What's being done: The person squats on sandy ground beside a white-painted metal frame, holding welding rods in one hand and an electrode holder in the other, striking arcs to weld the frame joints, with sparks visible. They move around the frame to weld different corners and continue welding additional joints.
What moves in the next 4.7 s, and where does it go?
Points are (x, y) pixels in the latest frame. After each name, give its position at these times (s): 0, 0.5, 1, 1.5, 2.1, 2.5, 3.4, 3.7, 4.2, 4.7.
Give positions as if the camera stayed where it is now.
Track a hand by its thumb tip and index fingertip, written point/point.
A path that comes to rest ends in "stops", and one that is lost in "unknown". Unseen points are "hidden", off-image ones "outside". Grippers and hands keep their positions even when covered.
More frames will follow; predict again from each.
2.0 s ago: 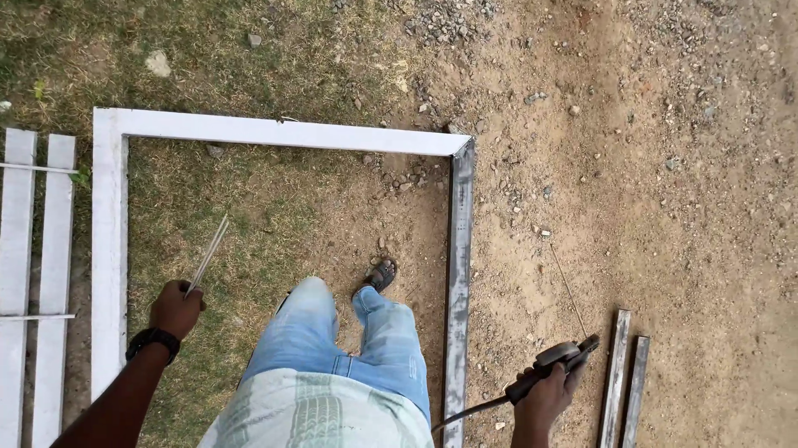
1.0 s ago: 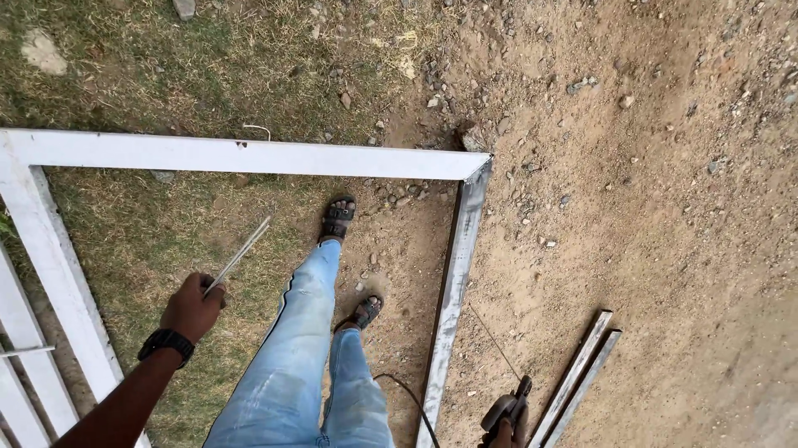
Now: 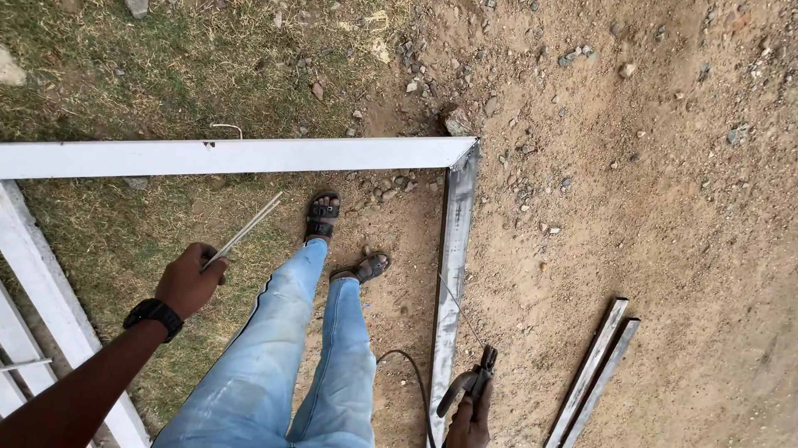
bunch of thin welding rods: (229, 245) (450, 127) (492, 116) (488, 116) (487, 95) (456, 131) (426, 136) (427, 134) (431, 136) (431, 139)
black electrode holder: (473, 389) (497, 302) (521, 279) (500, 268) (499, 291) (474, 256) (462, 236) (461, 236) (462, 237) (464, 243)
left hand: (225, 260)/(217, 259) (442, 138)/(433, 141) (486, 122)/(483, 122) (482, 122)/(479, 122) (486, 101)/(487, 106) (464, 139)/(464, 138) (441, 127)/(440, 125) stops
right hand: (471, 400)/(491, 384) (485, 301)/(499, 304) (501, 279)/(519, 277) (492, 269)/(501, 267) (491, 290)/(507, 282) (470, 256)/(491, 246) (436, 235)/(481, 233) (435, 235)/(480, 232) (436, 236)/(480, 234) (444, 242)/(484, 241)

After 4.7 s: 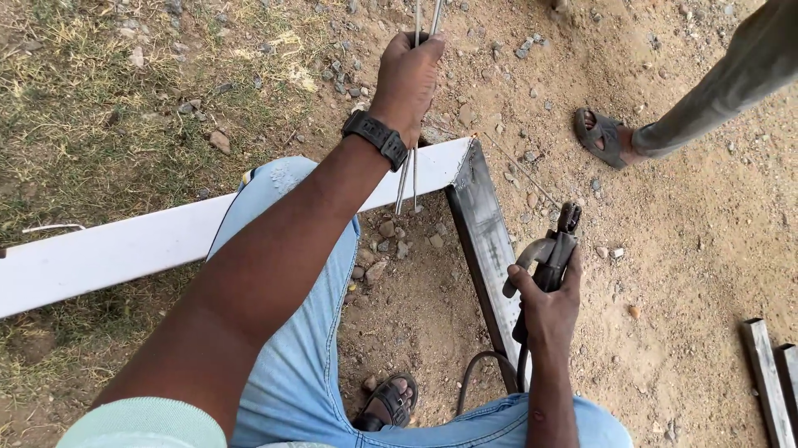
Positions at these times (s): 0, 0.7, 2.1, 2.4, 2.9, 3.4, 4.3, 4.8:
left hand: (440, 41)/(438, 46) (445, 51)/(442, 55) (448, 55)/(447, 60) stops
right hand: (515, 275)/(581, 250) (512, 275)/(571, 248) (517, 273)/(571, 246) (514, 274)/(569, 248) (507, 280)/(573, 251) (500, 282)/(569, 252) stops

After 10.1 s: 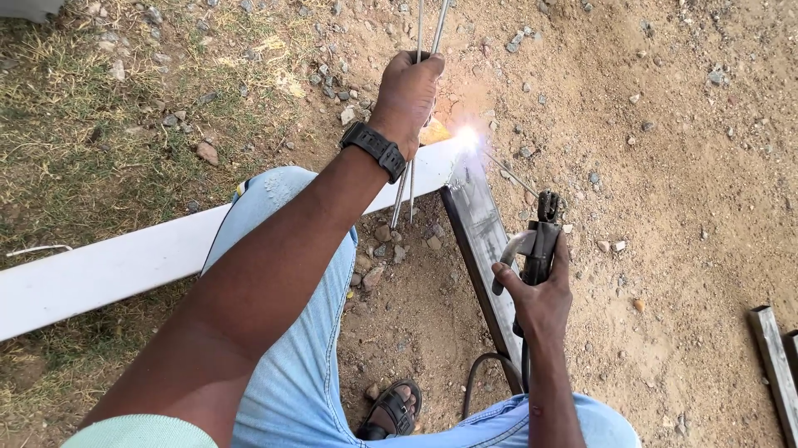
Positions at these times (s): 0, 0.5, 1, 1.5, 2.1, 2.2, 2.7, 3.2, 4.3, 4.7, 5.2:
bunch of thin welding rods: (419, 93) (419, 94) (420, 95) (429, 100) (425, 156) (425, 157) (432, 155) (439, 158) (437, 167) stops
left hand: (439, 61)/(438, 66) (440, 63)/(439, 67) (440, 63)/(440, 68) (453, 96)/(448, 88) (442, 162)/(437, 163) (442, 163)/(437, 162) (446, 164)/(439, 165) (446, 165)/(443, 168) (444, 171)/(439, 171) stops
right hand: (495, 273)/(564, 237) (495, 276)/(565, 241) (494, 278)/(565, 243) (500, 272)/(571, 238) (510, 265)/(578, 237) (511, 266)/(579, 240) (503, 269)/(570, 240) (500, 270)/(566, 242) (504, 267)/(570, 238) (501, 268)/(569, 239) (497, 269)/(562, 237)

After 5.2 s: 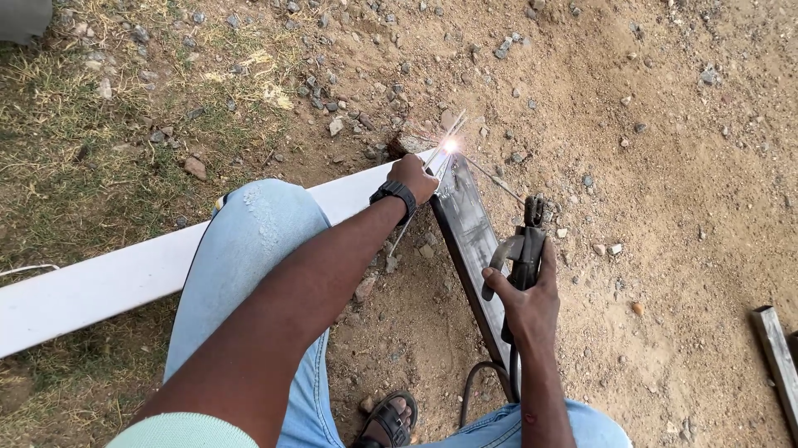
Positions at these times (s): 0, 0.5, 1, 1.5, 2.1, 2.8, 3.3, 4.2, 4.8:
bunch of thin welding rods: (421, 174) (425, 170) (435, 179) (444, 204) (449, 206) (455, 214) stops
black electrode holder: (525, 260) (527, 258) (532, 261) (552, 260) (535, 250) (516, 257) (512, 253) (540, 274) (526, 264)
left hand: (435, 184)/(425, 176) (431, 177)/(425, 184) (440, 184)/(431, 190) (466, 193)/(460, 199) (474, 195)/(463, 202) (482, 206)/(468, 210) stops
right hand: (485, 278)/(551, 244) (485, 277)/(554, 245) (489, 279)/(559, 249) (513, 274)/(580, 244) (491, 274)/(568, 233) (471, 286)/(545, 239) (467, 281)/(538, 233) (544, 257)/(543, 254) (480, 286)/(555, 241)

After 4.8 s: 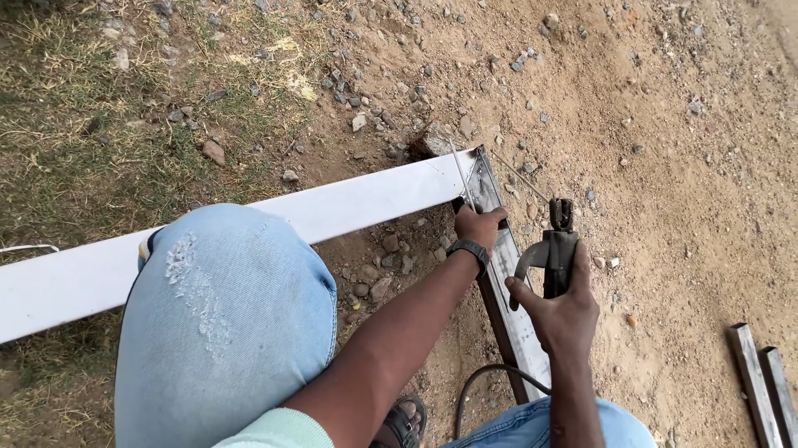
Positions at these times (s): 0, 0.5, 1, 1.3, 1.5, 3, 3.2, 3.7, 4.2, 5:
black electrode holder: (557, 264) (547, 255) (546, 253) (543, 254) (545, 254) (555, 256) (568, 256) (556, 260) (565, 257) (550, 254)
right hand: (511, 284)/(586, 242) (501, 281)/(575, 236) (500, 281)/(573, 235) (498, 280)/(570, 236) (500, 279)/(573, 236) (512, 276)/(578, 240) (526, 270)/(591, 238) (513, 278)/(582, 241) (519, 276)/(591, 244) (507, 278)/(579, 238)

